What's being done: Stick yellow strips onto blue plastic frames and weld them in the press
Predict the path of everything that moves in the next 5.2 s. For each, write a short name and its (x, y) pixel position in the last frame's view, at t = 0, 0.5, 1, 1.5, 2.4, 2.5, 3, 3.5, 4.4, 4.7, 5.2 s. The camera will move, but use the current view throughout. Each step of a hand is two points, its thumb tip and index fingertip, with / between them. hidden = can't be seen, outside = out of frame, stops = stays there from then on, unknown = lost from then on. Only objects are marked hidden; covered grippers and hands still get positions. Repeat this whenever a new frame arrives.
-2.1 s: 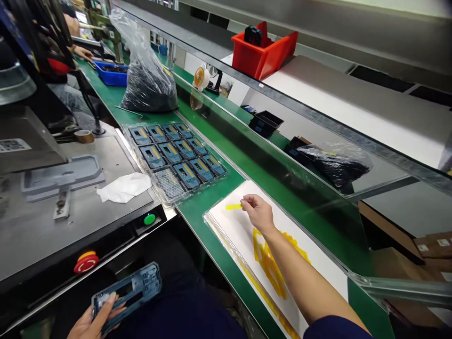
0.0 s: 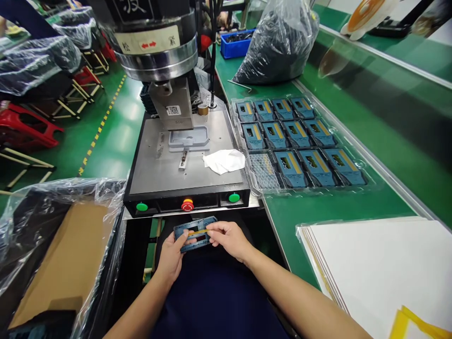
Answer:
blue plastic frame: (196, 234) (195, 233) (196, 230) (200, 232) (195, 233) (195, 236) (194, 219) (191, 140) (183, 136) stops
yellow strip: (198, 233) (197, 232) (195, 239) (201, 240) (199, 241) (199, 242) (193, 225) (191, 145) (182, 141) stops
left hand: (189, 231)/(187, 228) (187, 230)/(186, 227) (181, 226)/(188, 227) (196, 234)/(193, 228) (196, 238)/(189, 231) (196, 240)/(190, 232) (171, 230)/(183, 226) (159, 239)/(169, 235) unknown
right hand: (208, 232)/(205, 229) (209, 234)/(206, 230) (208, 231)/(206, 236) (207, 236)/(206, 240) (209, 241)/(204, 224) (208, 248)/(202, 222) (210, 232)/(203, 205) (199, 150)/(200, 131) (187, 139)/(188, 134) (181, 143)/(184, 143) (201, 173)/(199, 156)

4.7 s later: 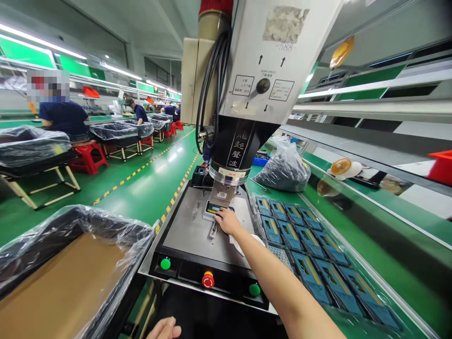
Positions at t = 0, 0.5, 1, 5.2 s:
blue plastic frame: (218, 209) (220, 211) (220, 211) (201, 262)
right hand: (215, 215)/(215, 215) (229, 249)/(230, 232) (261, 283)/(251, 258) (206, 274)/(209, 277)

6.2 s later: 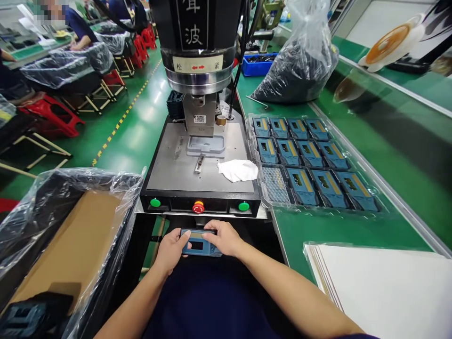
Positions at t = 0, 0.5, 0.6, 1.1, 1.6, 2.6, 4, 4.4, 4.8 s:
blue plastic frame: (201, 243) (195, 244) (196, 244) (193, 241) (207, 218) (277, 182) (272, 178) stops
yellow strip: (198, 235) (190, 236) (193, 236) (190, 234) (203, 205) (281, 175) (278, 175) stops
white cloth: (238, 170) (238, 170) (238, 170) (238, 170) (238, 170) (238, 170) (213, 144) (191, 140) (203, 148)
left hand: (190, 230)/(191, 236) (195, 236)/(181, 220) (190, 231)/(183, 221) (179, 227)/(180, 224) (179, 223)/(183, 226) (182, 234)/(182, 234) (182, 232)/(182, 232) stops
right hand: (205, 235)/(204, 232) (204, 232)/(197, 232) (205, 231)/(198, 231) (199, 249)/(196, 226) (218, 240)/(214, 208) (272, 188)/(287, 182) (210, 146)/(214, 149) (181, 151)/(186, 144) (196, 147)/(209, 144)

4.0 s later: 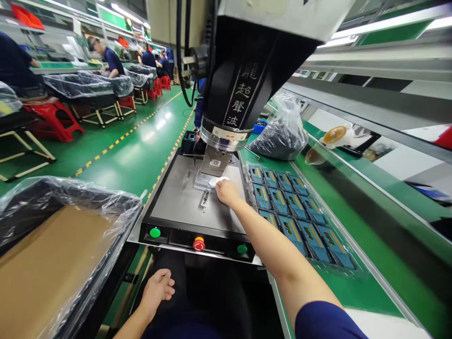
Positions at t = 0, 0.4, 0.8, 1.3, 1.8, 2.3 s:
white cloth: (218, 182) (201, 175) (208, 184) (213, 179) (191, 184) (235, 203)
left hand: (173, 270)/(170, 271) (173, 267)/(171, 270) (172, 268)/(171, 271) (174, 269)/(173, 272) (169, 270)/(172, 270) (157, 277)/(160, 274)
right hand: (216, 183)/(218, 186) (190, 183)/(194, 177) (203, 182)/(213, 181) (205, 184)/(203, 186) (202, 189)/(193, 191) (234, 220)/(233, 211)

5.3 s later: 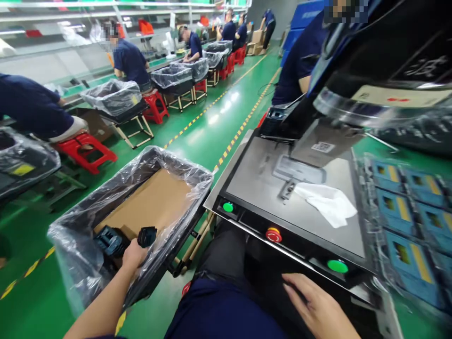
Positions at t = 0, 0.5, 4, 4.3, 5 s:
short stack of blue frames: (147, 236) (215, 182) (255, 168) stops
tall stack of blue frames: (111, 242) (111, 242) (139, 207) (206, 164) (309, 152)
left hand: (153, 240)/(147, 238) (220, 184)/(212, 175) (146, 206)/(146, 206) (190, 168)/(195, 168) (273, 148)/(268, 155)
right hand: (287, 287)/(281, 278) (293, 305)/(282, 284) (277, 317)/(270, 301) (281, 319)/(272, 299) (277, 311)/(270, 301)

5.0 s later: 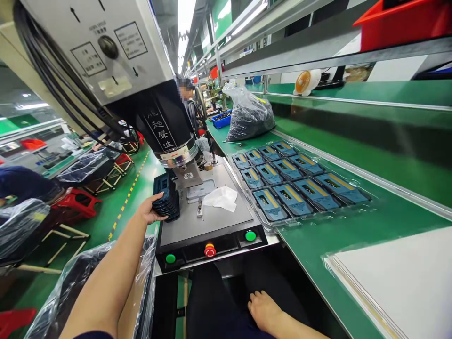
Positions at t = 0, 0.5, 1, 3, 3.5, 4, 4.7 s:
yellow strip: hidden hidden hidden outside outside (435, 302) (224, 281)
right hand: (257, 314)/(251, 310) (255, 309)/(250, 305) (255, 310)/(249, 305) (256, 322)/(258, 326) outside (432, 288)/(411, 272) (230, 288)/(223, 285)

